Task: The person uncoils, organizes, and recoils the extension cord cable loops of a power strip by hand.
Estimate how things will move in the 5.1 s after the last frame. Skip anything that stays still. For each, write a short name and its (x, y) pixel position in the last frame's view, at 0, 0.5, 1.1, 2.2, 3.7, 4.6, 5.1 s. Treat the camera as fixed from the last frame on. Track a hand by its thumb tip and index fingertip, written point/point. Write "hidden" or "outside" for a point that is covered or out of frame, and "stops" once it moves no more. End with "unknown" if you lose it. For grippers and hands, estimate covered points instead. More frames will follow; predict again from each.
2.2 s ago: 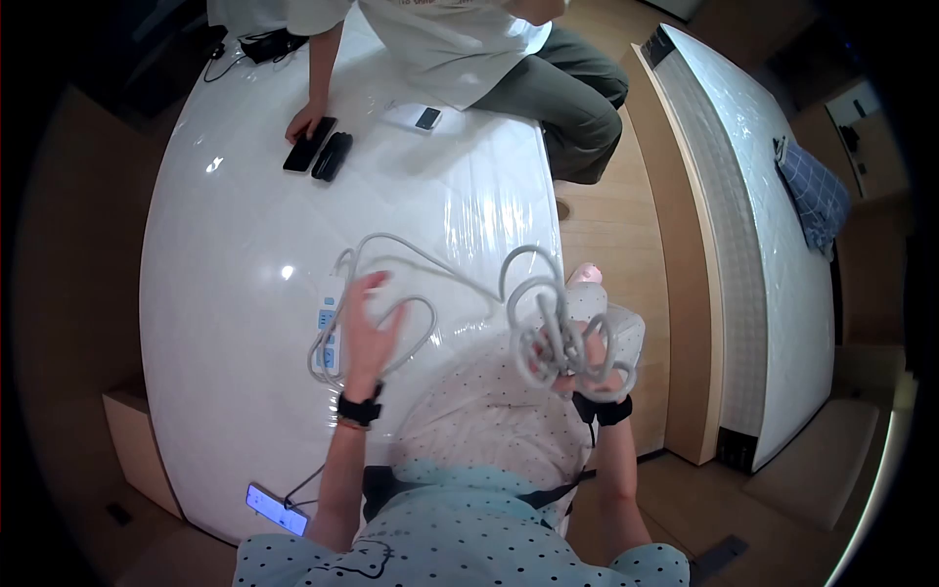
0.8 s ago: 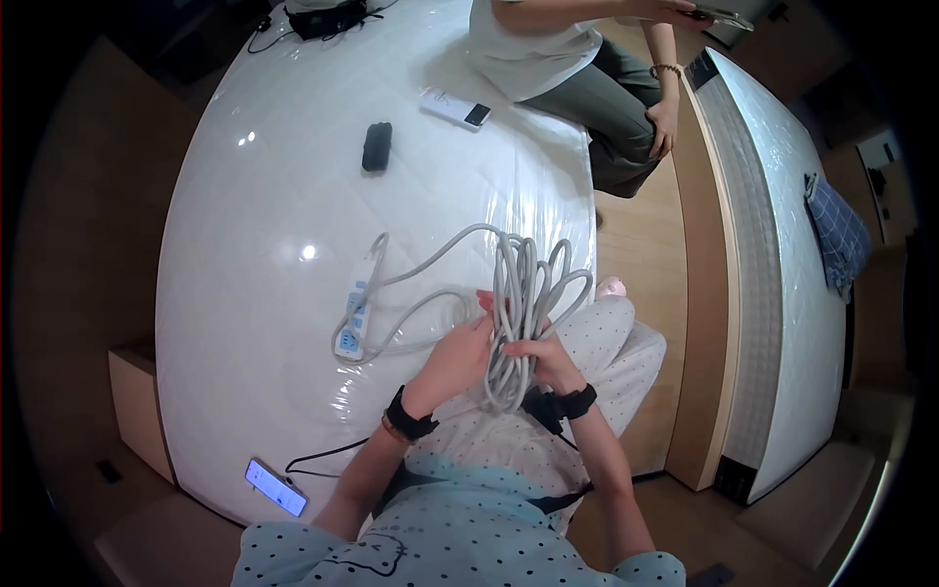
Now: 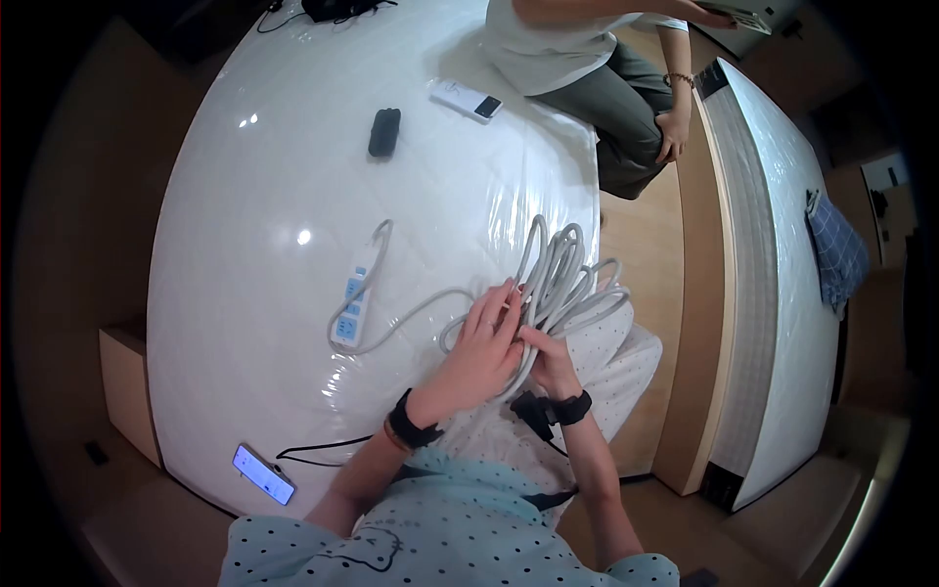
white power strip with long grey cord: (546, 301) (572, 319) (511, 307) (491, 296) (487, 289) stops
left hand: (518, 346)/(518, 294) (476, 339)/(478, 346) (485, 316)/(496, 296) (434, 317)/(434, 313) (420, 309)/(413, 268) (466, 308)/(448, 291) (490, 322)/(448, 285)
right hand: (521, 330)/(516, 295) (567, 324)/(567, 288) (495, 349)/(497, 306) (487, 306)/(468, 299) (492, 297)/(463, 292) (490, 311)/(477, 305) (492, 301)/(483, 292)

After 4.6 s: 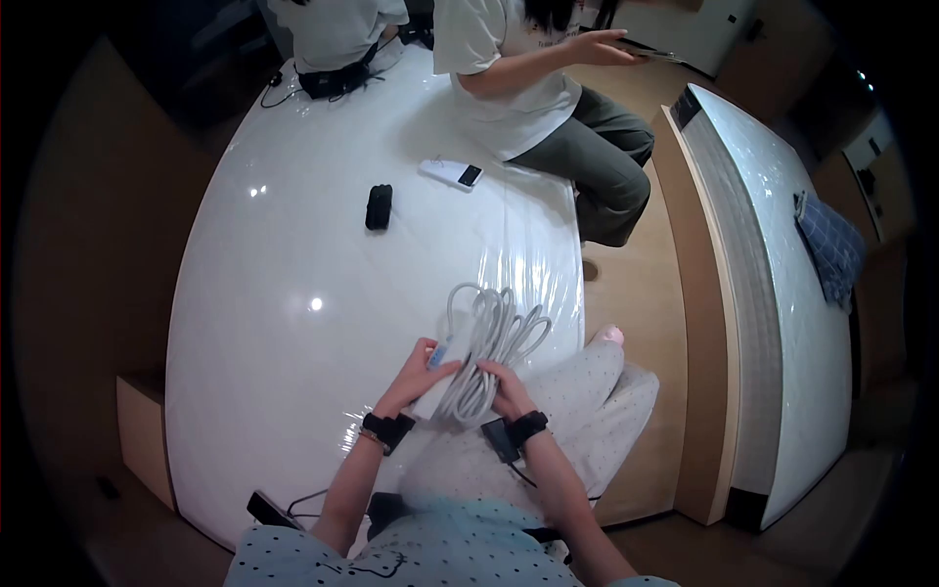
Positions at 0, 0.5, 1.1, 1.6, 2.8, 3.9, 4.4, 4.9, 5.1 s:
white power strip with long grey cord: (477, 349) (475, 345) (403, 355) (407, 355) (408, 350) (422, 351) stops
left hand: (457, 362)/(441, 348) (480, 373)/(442, 343) (376, 364)/(354, 347) (377, 351)/(366, 338) (414, 376)/(409, 373) (471, 372)/(469, 360) (472, 381)/(473, 372) (481, 376)/(475, 363) (484, 364)/(479, 353)
right hand: (481, 363)/(469, 359) (481, 354)/(474, 347) (434, 365)/(433, 363) (474, 360)/(466, 360) (453, 363)/(459, 354) (482, 351)/(473, 345) (491, 350)/(491, 346) (520, 339)/(510, 340) (526, 339)/(515, 340)

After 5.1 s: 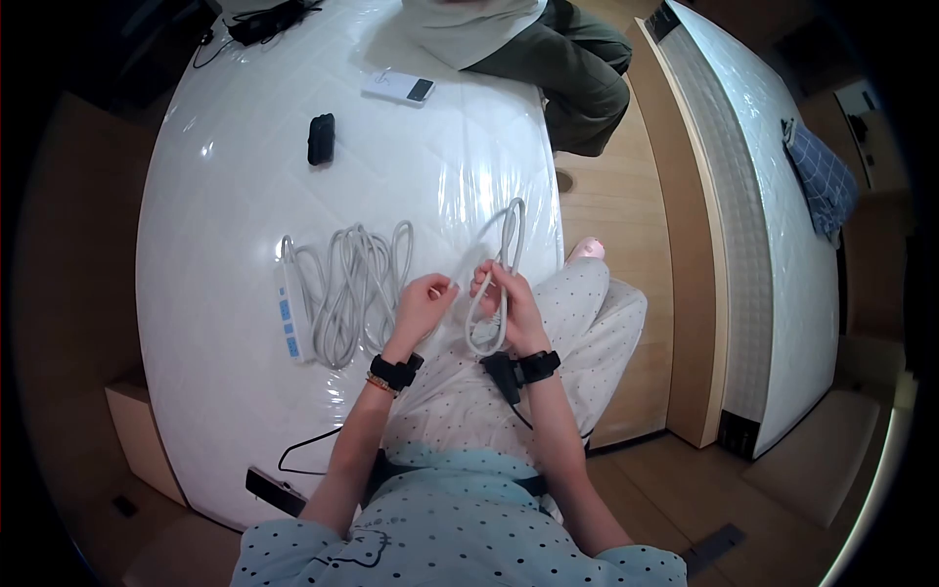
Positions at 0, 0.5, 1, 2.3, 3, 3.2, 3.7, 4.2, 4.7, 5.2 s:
white power strip with long grey cord: (387, 288) (397, 287) (392, 282) (411, 295) (414, 293) (419, 288) (434, 288) (443, 289) (451, 289) (438, 286)
left hand: (454, 295)/(447, 283) (394, 265)/(395, 258) (416, 288)/(419, 281) (392, 283)/(397, 274) (404, 288)/(401, 283) (422, 286)/(425, 281) (429, 287)/(430, 283) (440, 279)/(430, 276) (443, 291)/(449, 293) (434, 296)/(426, 299)
right hand: (497, 265)/(484, 267) (492, 258)/(490, 260) (423, 325)/(428, 287) (460, 295)/(459, 278) (471, 275)/(478, 293) (448, 277)/(444, 279) (453, 286)/(464, 282) (443, 301)/(442, 284) (486, 287)/(473, 265) (447, 300)/(430, 275)

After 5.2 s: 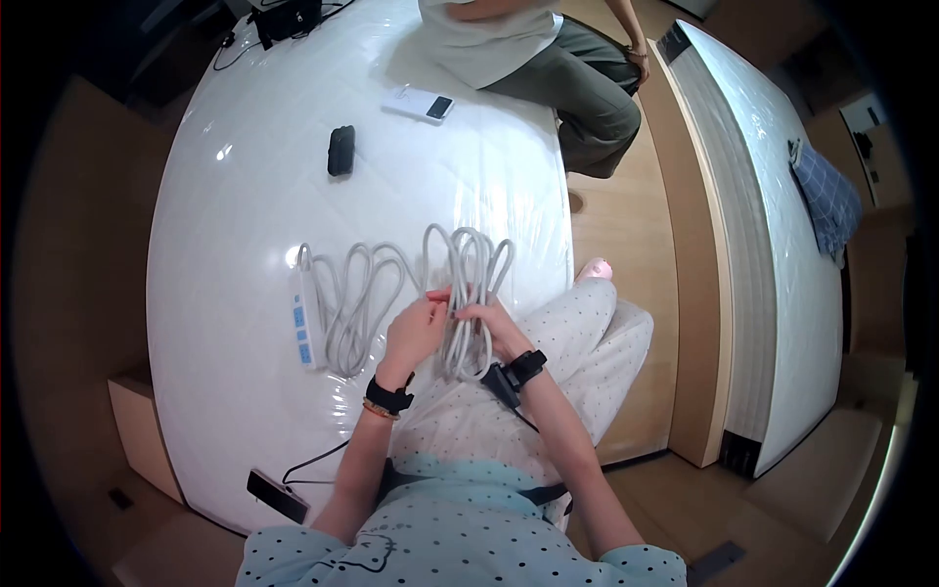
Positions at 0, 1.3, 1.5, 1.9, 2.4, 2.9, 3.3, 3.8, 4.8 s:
white power strip with long grey cord: (452, 301) (472, 308) (465, 305) (457, 303) (481, 305) (472, 317) (469, 307) (480, 305) (468, 300)
left hand: (448, 311)/(439, 313) (415, 306)/(416, 302) (431, 298)/(436, 290) (434, 313)/(433, 301) (387, 311)/(379, 311) (433, 323)/(430, 308) (450, 323)/(449, 310) (436, 302)/(439, 298) (442, 301)/(445, 301)
right hand: (461, 314)/(445, 290) (487, 288)/(482, 285) (474, 298)/(475, 291) (456, 307)/(455, 297) (478, 298)/(475, 280) (489, 302)/(482, 284) (465, 304)/(461, 293) (489, 293)/(480, 283) (474, 295)/(465, 288)

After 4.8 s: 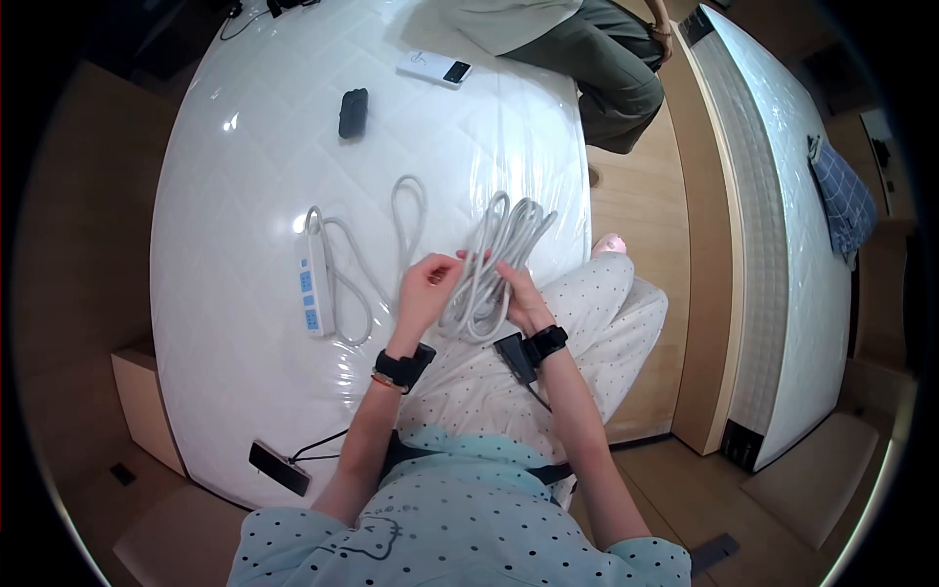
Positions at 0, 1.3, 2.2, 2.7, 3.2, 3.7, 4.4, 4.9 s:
left hand: (457, 267)/(460, 267) (425, 269)/(423, 265) (472, 271)/(468, 269) (409, 266)/(403, 256) (479, 287)/(481, 280) (456, 277)/(460, 279) (396, 303)/(390, 308) (475, 282)/(479, 277)
right hand: (491, 262)/(481, 254) (499, 263)/(495, 255) (510, 263)/(502, 252) (511, 263)/(499, 258) (496, 261)/(493, 260) (501, 264)/(490, 256) (499, 264)/(500, 252) (490, 263)/(481, 257)

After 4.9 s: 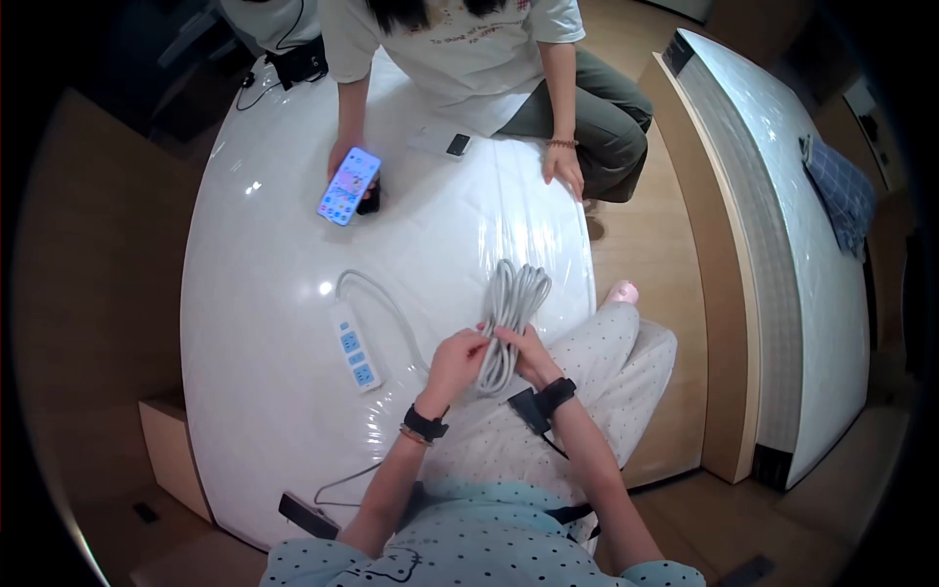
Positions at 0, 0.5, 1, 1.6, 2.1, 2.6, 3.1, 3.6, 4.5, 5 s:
white power strip with long grey cord: (502, 323) (498, 332) (495, 328) (492, 329) (486, 331) (431, 338) (395, 331) (401, 330) (430, 327) (435, 328)
left hand: (486, 344)/(490, 340) (412, 335)/(403, 323) (477, 354)/(480, 332) (402, 355)/(377, 329) (445, 339)/(429, 340) (428, 362)/(417, 345) (392, 353)/(366, 341) (380, 335)/(353, 321) (488, 359)/(494, 353) (489, 335)/(494, 316)
right hand: (499, 326)/(491, 321) (501, 328)/(499, 318) (492, 336)/(490, 321) (500, 334)/(496, 319) (486, 338)/(487, 322) (434, 349)/(440, 321) (401, 332)/(415, 321) (436, 347)/(444, 340) (508, 333)/(511, 329) (494, 353)/(499, 348)

